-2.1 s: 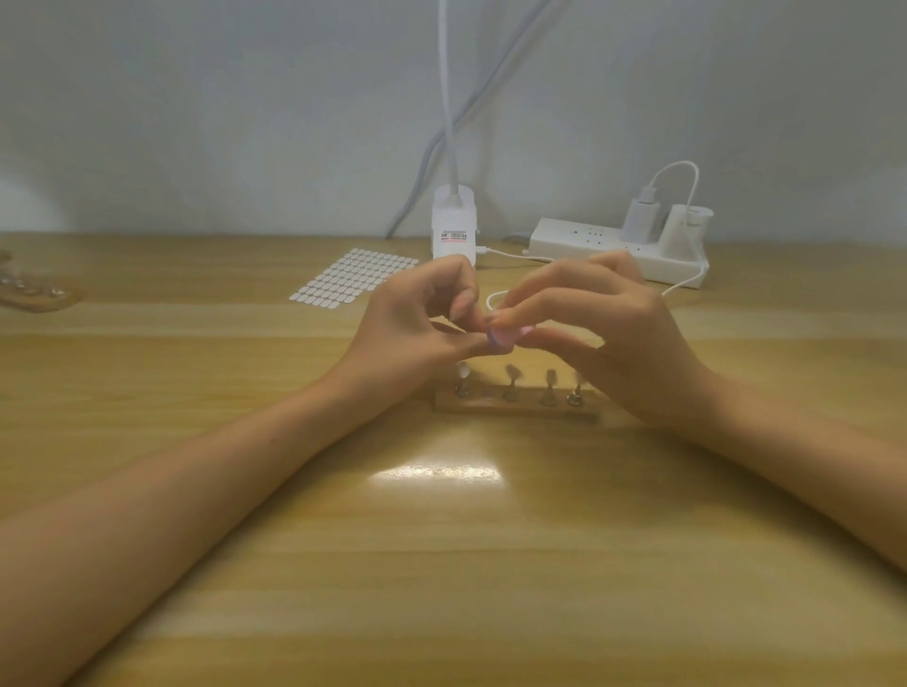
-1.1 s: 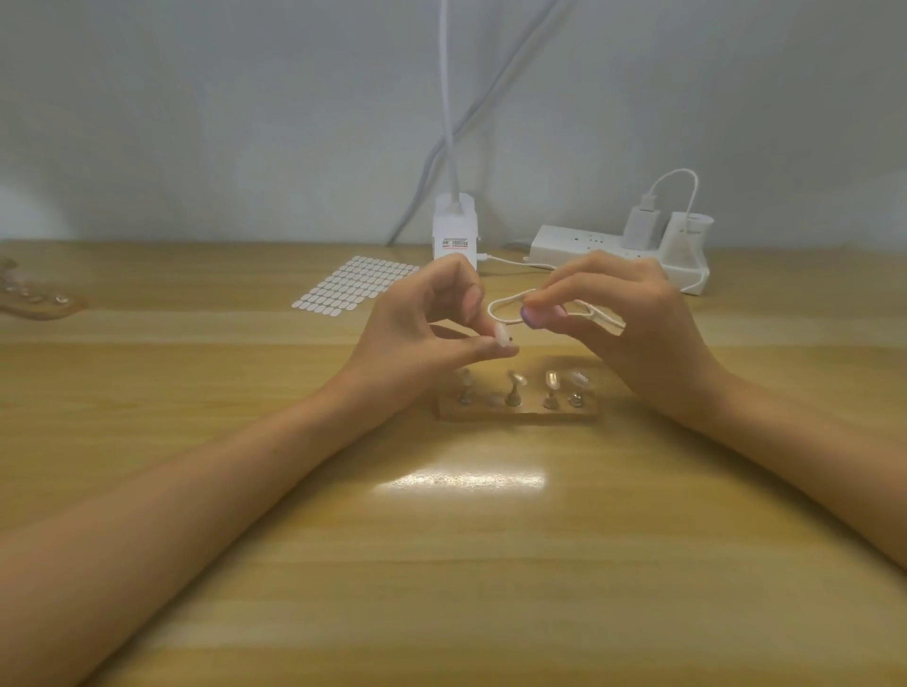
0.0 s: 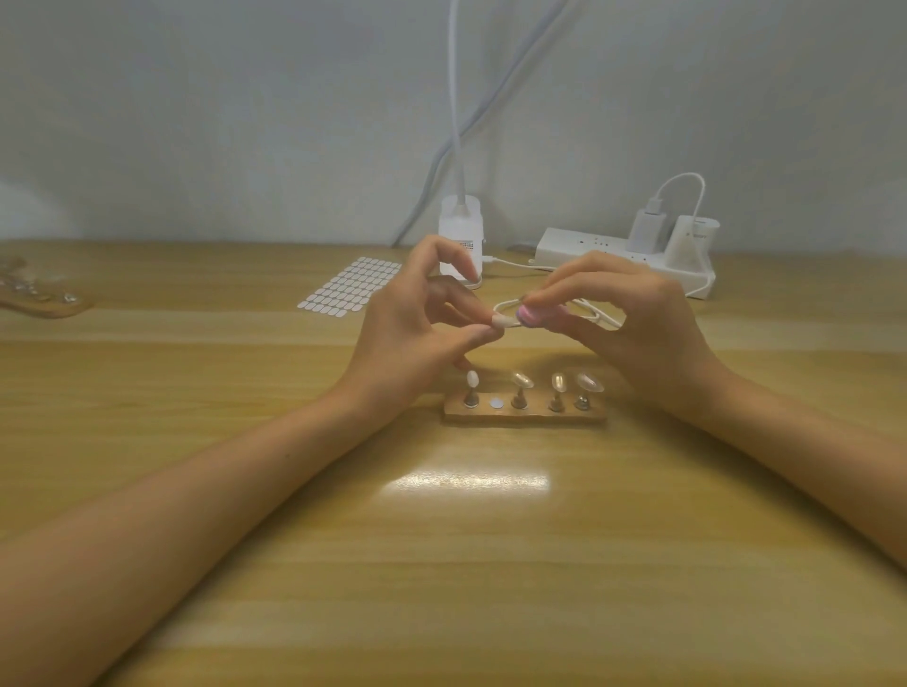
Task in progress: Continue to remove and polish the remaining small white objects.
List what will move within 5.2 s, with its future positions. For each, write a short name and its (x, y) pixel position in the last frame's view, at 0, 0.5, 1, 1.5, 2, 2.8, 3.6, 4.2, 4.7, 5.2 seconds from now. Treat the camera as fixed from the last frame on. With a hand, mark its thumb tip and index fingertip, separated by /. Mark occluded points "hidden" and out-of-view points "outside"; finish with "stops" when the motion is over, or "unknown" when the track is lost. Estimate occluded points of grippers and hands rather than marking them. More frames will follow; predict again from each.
pink and purple nail buffer block: (536, 313) (524, 314) (527, 303) (506, 324) (523, 305) (534, 309) (547, 332) (547, 336) (547, 337) (541, 344)
white false nail on a metal peg: (503, 320) (503, 324) (508, 333) (508, 332) (507, 331) (507, 332) (503, 330) (499, 379) (498, 380) (501, 408)
white false nail on a metal peg: (522, 385) (522, 385) (522, 385) (522, 385) (522, 385) (522, 385) (522, 385) (522, 385) (523, 384) (532, 416)
wooden nail display holder with pegs: (523, 407) (523, 407) (523, 407) (523, 407) (523, 407) (523, 407) (523, 407) (523, 407) (523, 407) (539, 438)
left hand: (504, 327)/(474, 280) (506, 329)/(472, 290) (509, 344)/(479, 298) (519, 338)/(473, 302) (517, 343)/(470, 302) (518, 347)/(471, 307) (515, 331)/(500, 272) (501, 390)/(511, 336) (526, 401)/(529, 343) (532, 427)/(556, 365)
right hand: (537, 316)/(530, 298) (525, 322)/(518, 306) (528, 309)/(523, 294) (503, 328)/(501, 317) (520, 315)/(520, 302) (528, 319)/(530, 308) (542, 333)/(544, 326) (543, 343)/(542, 334) (540, 339)/(538, 336) (542, 348)/(536, 339)

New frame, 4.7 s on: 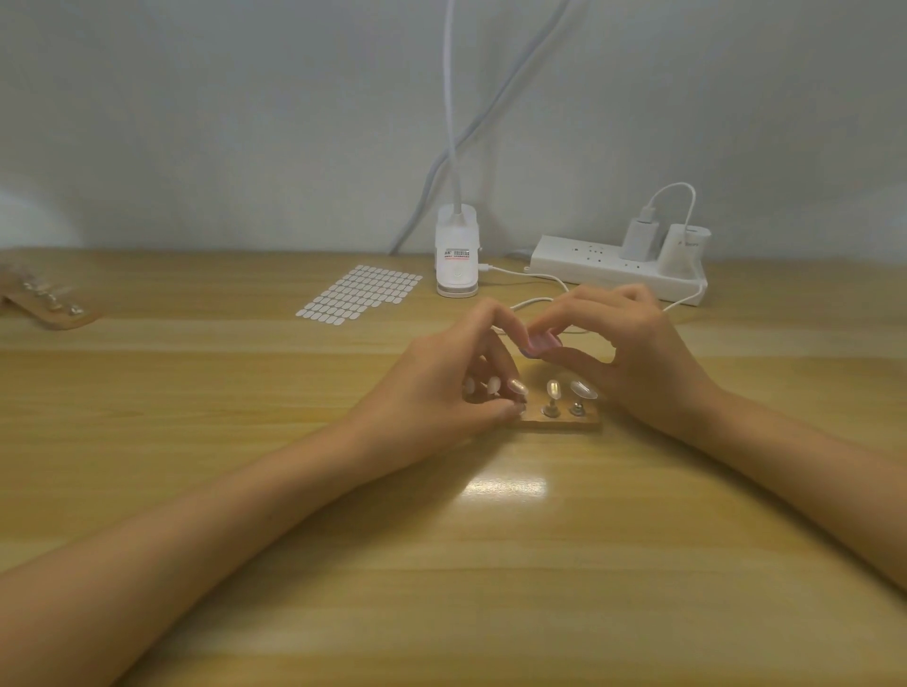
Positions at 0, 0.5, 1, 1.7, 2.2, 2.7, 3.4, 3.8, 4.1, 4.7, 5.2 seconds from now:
pink and purple nail buffer block: (541, 344) (535, 352) (541, 332) (530, 313) (536, 316) (536, 326) (533, 331) (519, 339) (526, 326) stops
white false nail on a metal peg: (493, 387) (496, 414) stops
white false nail on a metal peg: (517, 391) (526, 423) (526, 348) (510, 340) (511, 345) (512, 350) (511, 355) (508, 357) (507, 342) (514, 343) (514, 343)
wooden nail display holder with pegs: (523, 415) (533, 444) (523, 444) stops
left hand: (520, 408)/(523, 351) (527, 433)/(549, 373) (539, 365)/(532, 252) (519, 350)/(488, 284) (516, 355)/(493, 282) (511, 357)/(486, 301) (505, 364)/(491, 312) (513, 355)/(489, 311) (517, 351)/(485, 309) (525, 350)/(482, 310) (518, 347)/(477, 316)
right hand: (534, 346)/(532, 343) (536, 355)/(530, 346) (541, 333)/(538, 324) (525, 324)/(523, 313) (533, 322)/(535, 313) (530, 334)/(527, 323) (535, 335)/(527, 319) (523, 343)/(513, 327) (526, 326)/(520, 319) (526, 333)/(525, 325) (527, 325)/(535, 315)

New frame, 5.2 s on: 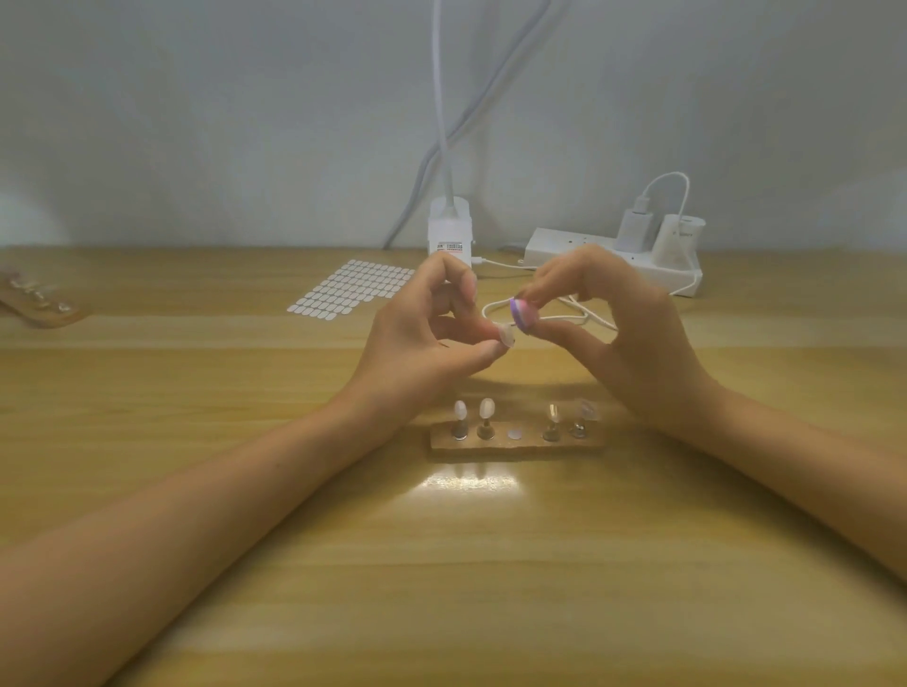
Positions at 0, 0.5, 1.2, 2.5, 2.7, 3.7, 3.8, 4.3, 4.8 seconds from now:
pink and purple nail buffer block: (523, 314) (522, 317) (522, 324) (516, 331) (520, 322) (525, 320) (505, 340) stops
white false nail on a metal peg: (506, 336) (506, 336) (502, 337) (500, 342) (501, 339) (505, 343) (501, 356) stops
left hand: (509, 340)/(468, 308) (507, 342)/(463, 310) (502, 342)/(462, 312) (494, 350)/(459, 316) (499, 350)/(458, 316) (497, 355)/(458, 323) stops
right hand: (518, 317)/(527, 307) (518, 318)/(527, 306) (517, 327)/(525, 320) (513, 335)/(519, 325) (517, 330)/(523, 321) (521, 328)/(523, 319) (509, 340)/(509, 327) stops

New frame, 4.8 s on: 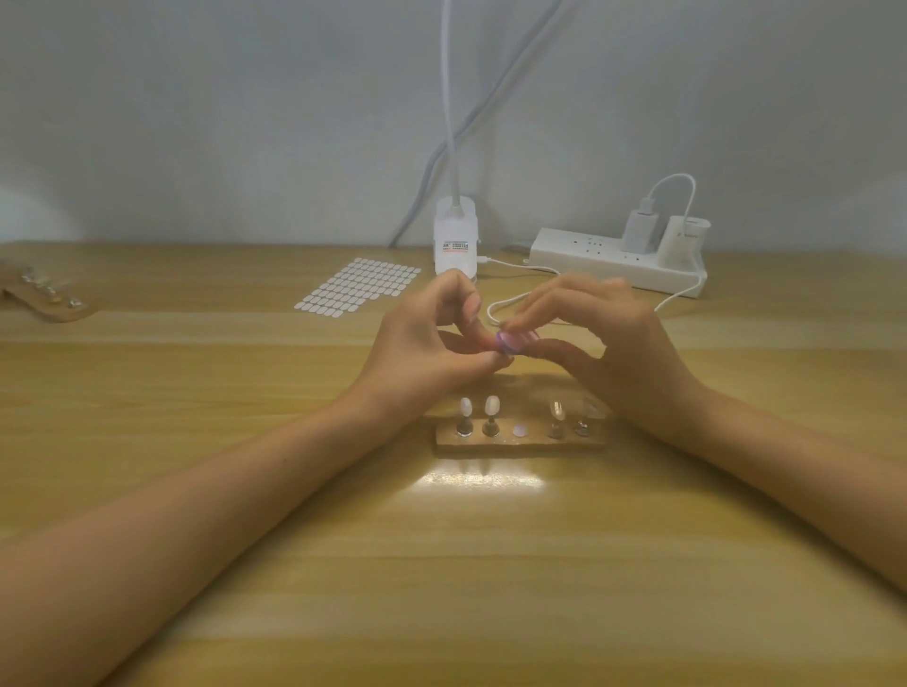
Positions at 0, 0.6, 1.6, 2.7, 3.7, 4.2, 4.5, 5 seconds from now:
pink and purple nail buffer block: (514, 340) (532, 326) (520, 313) (507, 341) (517, 330) (526, 326) (512, 346) (526, 336)
white false nail on a metal peg: (507, 354) (513, 319) (499, 333) hidden (509, 346) stops
left hand: (501, 356)/(463, 325) (518, 340)/(488, 273) (511, 335)/(483, 289) (511, 349)/(483, 316) (510, 356)/(475, 321) (508, 359)/(469, 322) stops
right hand: (515, 340)/(520, 331) (528, 327)/(523, 319) (516, 324)/(517, 309) (506, 340)/(506, 329) (516, 335)/(513, 324) (525, 337)/(522, 323) (515, 343)/(515, 334) (525, 342)/(525, 331)

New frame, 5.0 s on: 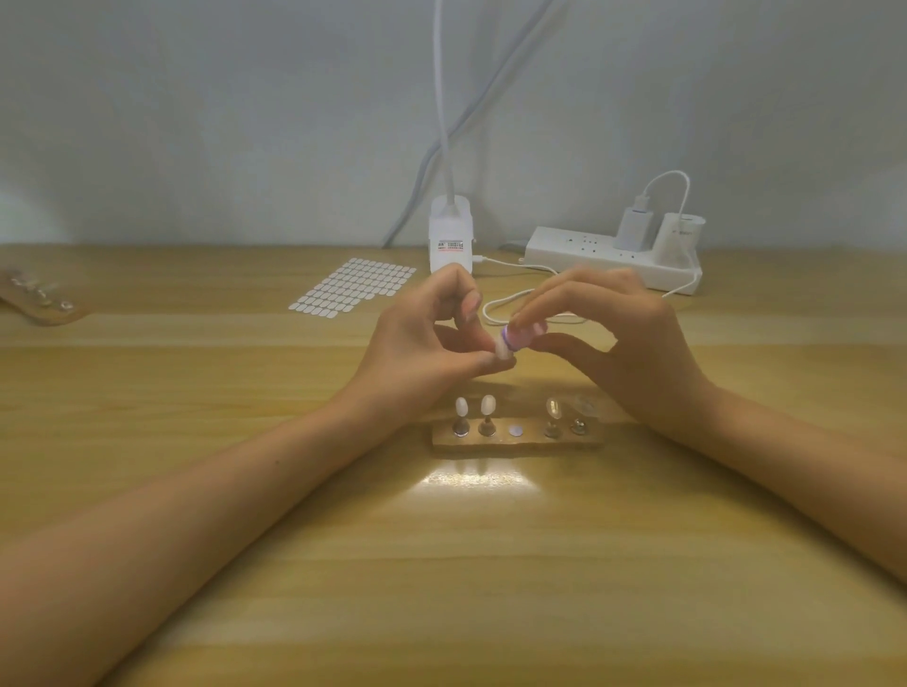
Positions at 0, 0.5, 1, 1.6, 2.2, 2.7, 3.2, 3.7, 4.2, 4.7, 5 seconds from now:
pink and purple nail buffer block: (522, 334) (524, 320) (535, 308) (500, 339) (505, 338) (510, 341) (516, 339) (533, 304) (517, 324) (529, 314) (536, 306)
white false nail on a metal peg: (502, 348) (498, 321) (489, 318) hidden hidden hidden (498, 342) (499, 331) (500, 333) (501, 331) (502, 324)
left hand: (500, 356)/(460, 326) (516, 339)/(496, 282) (518, 331)/(493, 279) (522, 343)/(491, 287) (512, 349)/(476, 303) (509, 352)/(471, 308) (513, 350)/(469, 308) (515, 330)/(485, 275) (520, 345)/(481, 290) (518, 343)/(484, 284) (510, 325)/(483, 280)
right hand: (520, 341)/(520, 329) (522, 319)/(523, 314) (533, 308)/(536, 294) (501, 344)/(497, 328) (514, 335)/(508, 324) (515, 341)/(512, 332) (518, 335)/(519, 334) (532, 301)/(534, 293) (517, 323)/(518, 316) (530, 316)/(529, 309) (537, 304)/(536, 296)

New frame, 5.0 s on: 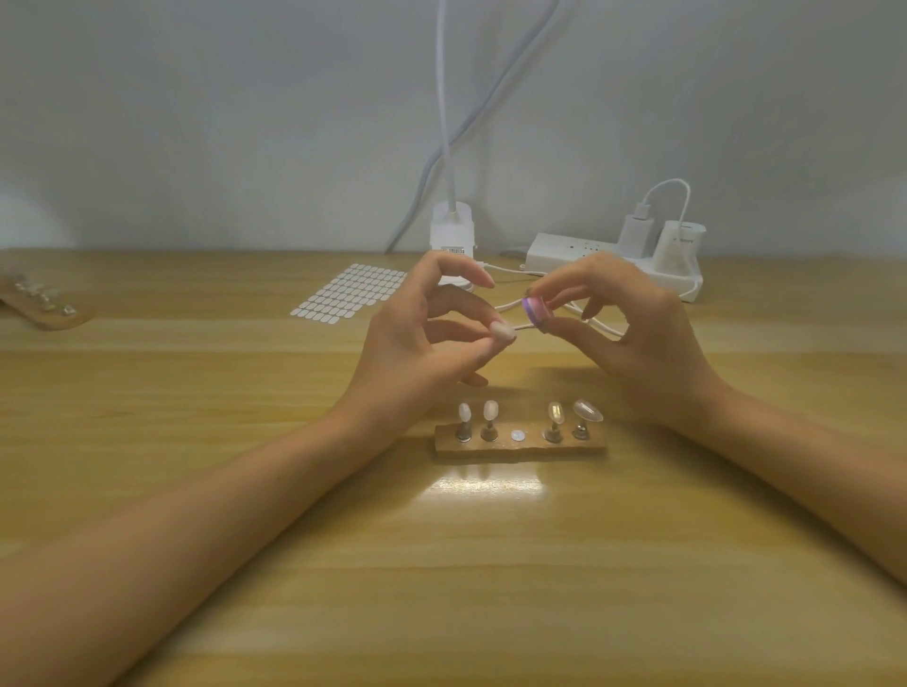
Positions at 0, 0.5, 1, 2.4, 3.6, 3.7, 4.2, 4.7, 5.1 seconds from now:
pink and purple nail buffer block: (537, 313) (524, 317) (512, 335) (534, 300) (532, 308) (520, 331) (511, 335) (521, 319) (521, 330)
left hand: (511, 333)/(485, 288) (509, 339)/(475, 290) (510, 338)/(470, 298) (512, 348)/(472, 300) (507, 344)/(460, 305) (509, 349)/(457, 306) (514, 353)/(463, 314) (512, 348)/(465, 314) (505, 347)/(456, 314)
right hand: (538, 312)/(538, 303) (526, 320)/(516, 300) (524, 333)/(508, 314) (531, 306)/(526, 287) (531, 315)/(533, 303) (522, 339)/(521, 328) (516, 334)/(512, 322) (521, 325)/(518, 311) (524, 336)/(518, 325)

